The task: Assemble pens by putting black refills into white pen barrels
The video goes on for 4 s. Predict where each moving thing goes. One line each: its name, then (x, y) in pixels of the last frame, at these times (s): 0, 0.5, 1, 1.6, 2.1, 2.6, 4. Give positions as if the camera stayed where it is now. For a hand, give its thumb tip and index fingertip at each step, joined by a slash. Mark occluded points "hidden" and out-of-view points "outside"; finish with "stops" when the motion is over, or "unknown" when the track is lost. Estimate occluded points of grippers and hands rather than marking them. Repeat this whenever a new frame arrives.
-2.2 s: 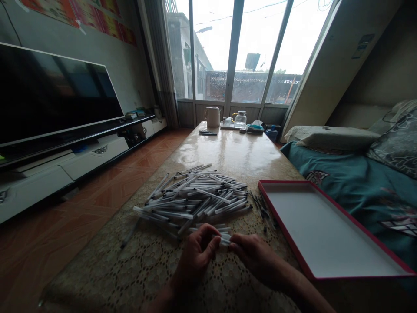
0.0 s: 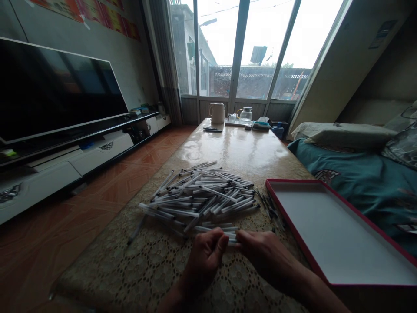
white pen barrel: (233, 241) (235, 241) (231, 241) (234, 267) (248, 229) (222, 233) (219, 230)
left hand: (229, 236)/(223, 255) (232, 234)/(226, 255) (228, 233)/(223, 253) (228, 272)/(222, 274) (214, 232)/(218, 224) (231, 241)/(232, 237) (218, 229)/(214, 229)
right hand: (238, 246)/(243, 253) (246, 243)/(247, 252) (241, 243)/(243, 250) (239, 271)/(250, 290) (254, 236)/(256, 244) (232, 242)/(231, 248) (245, 238)/(245, 249)

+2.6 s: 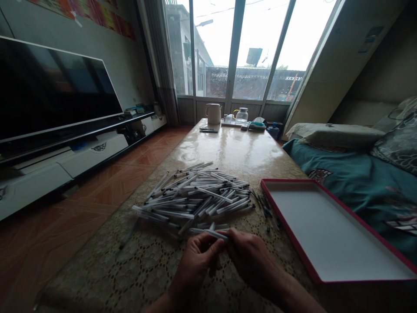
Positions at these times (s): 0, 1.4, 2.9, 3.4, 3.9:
black pen refill: hidden hidden hidden (238, 235) (269, 201)
left hand: (225, 243)/(228, 238) (213, 230)/(209, 231) (213, 229)/(208, 230) (210, 228)/(206, 228) (217, 234)/(213, 231)
right hand: (227, 244)/(226, 249) (239, 239)/(240, 249) (240, 238)/(239, 242) (241, 234)/(244, 242) (280, 207)/(284, 212)

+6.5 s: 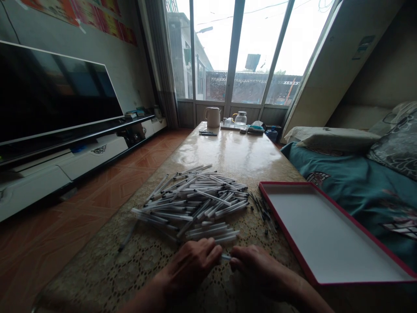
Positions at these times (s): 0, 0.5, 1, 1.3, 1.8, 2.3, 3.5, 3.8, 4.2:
white pen barrel: (226, 256) (226, 258) (234, 233) (221, 244) (214, 233) stops
left hand: (215, 257)/(218, 259) (212, 256)/(206, 272) (211, 255)/(214, 247) (220, 252)/(218, 241) (206, 232)/(204, 231) (206, 233)/(202, 231) (208, 232)/(203, 233) stops
right hand: (233, 263)/(242, 275) (239, 257)/(248, 264) (241, 242)/(240, 249) (228, 251)/(228, 258) (242, 237)/(240, 257) (235, 247)/(239, 263) (237, 241)/(235, 244) (239, 239)/(238, 250) (237, 241)/(236, 242)

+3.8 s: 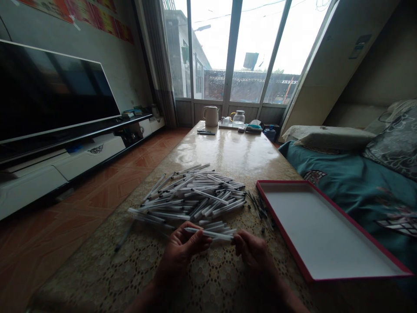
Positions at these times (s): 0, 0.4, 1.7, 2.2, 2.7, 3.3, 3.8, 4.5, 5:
white pen barrel: (210, 234) (210, 232) (211, 233) (208, 231) (210, 237) (215, 246) (210, 245) (210, 267) (211, 266)
white pen barrel: hidden hidden hidden hidden (210, 197) (210, 197) (210, 197) (249, 212) (219, 252)
black pen refill: hidden hidden hidden hidden (263, 203) (247, 194) hidden hidden hidden
left hand: (205, 232)/(199, 233) (206, 231)/(200, 233) (206, 231)/(201, 232) (202, 230)/(198, 231) (203, 236)/(202, 235) (209, 249)/(212, 241) (204, 244)/(204, 231) (204, 240)/(203, 233) (215, 252)/(218, 241)
right hand: (236, 238)/(235, 249) (234, 239)/(232, 240) (234, 240)/(229, 240) (234, 238)/(233, 239) (279, 213)/(279, 216) (250, 200)/(249, 199) (229, 203)/(227, 202) (248, 220)/(246, 221) (229, 258)/(233, 268)

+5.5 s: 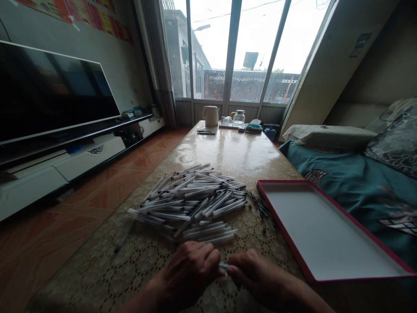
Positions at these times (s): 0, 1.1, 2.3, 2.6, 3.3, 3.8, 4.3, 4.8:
white pen barrel: (224, 266) (244, 232) (208, 236) (210, 235) (209, 234) stops
left hand: (222, 271)/(214, 273) (213, 223)/(217, 214) (204, 232)/(203, 232) (204, 233)/(204, 232) (204, 232)/(204, 231) (204, 232)/(205, 231) (204, 232)/(205, 231) (200, 230)/(200, 228)
right hand: (230, 270)/(242, 287) (251, 242)/(253, 252) (231, 245)/(236, 256) (235, 239)/(237, 256) (235, 239)/(234, 252) (233, 240)/(232, 247) (233, 240)/(228, 244) (236, 238)/(234, 238)

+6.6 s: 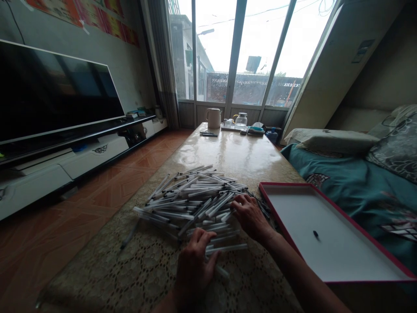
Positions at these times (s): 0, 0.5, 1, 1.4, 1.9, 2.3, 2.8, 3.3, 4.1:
white pen barrel: (227, 216) (226, 249) (227, 272) (257, 245) (245, 227) (223, 242) (213, 237) stops
left hand: (215, 250)/(218, 238) (221, 250)/(224, 246) (226, 277)/(216, 280) (194, 240)/(187, 259) (217, 228)/(226, 219) (225, 246)/(225, 237) (207, 232)/(207, 232) stops
right hand: (236, 210)/(232, 210) (236, 255)/(239, 263) (232, 279)/(241, 296) (257, 254)/(261, 263) (253, 238)/(251, 247) (231, 250)/(233, 260) (238, 237)/(241, 256) (233, 244)/(237, 250) (236, 240)/(236, 248)

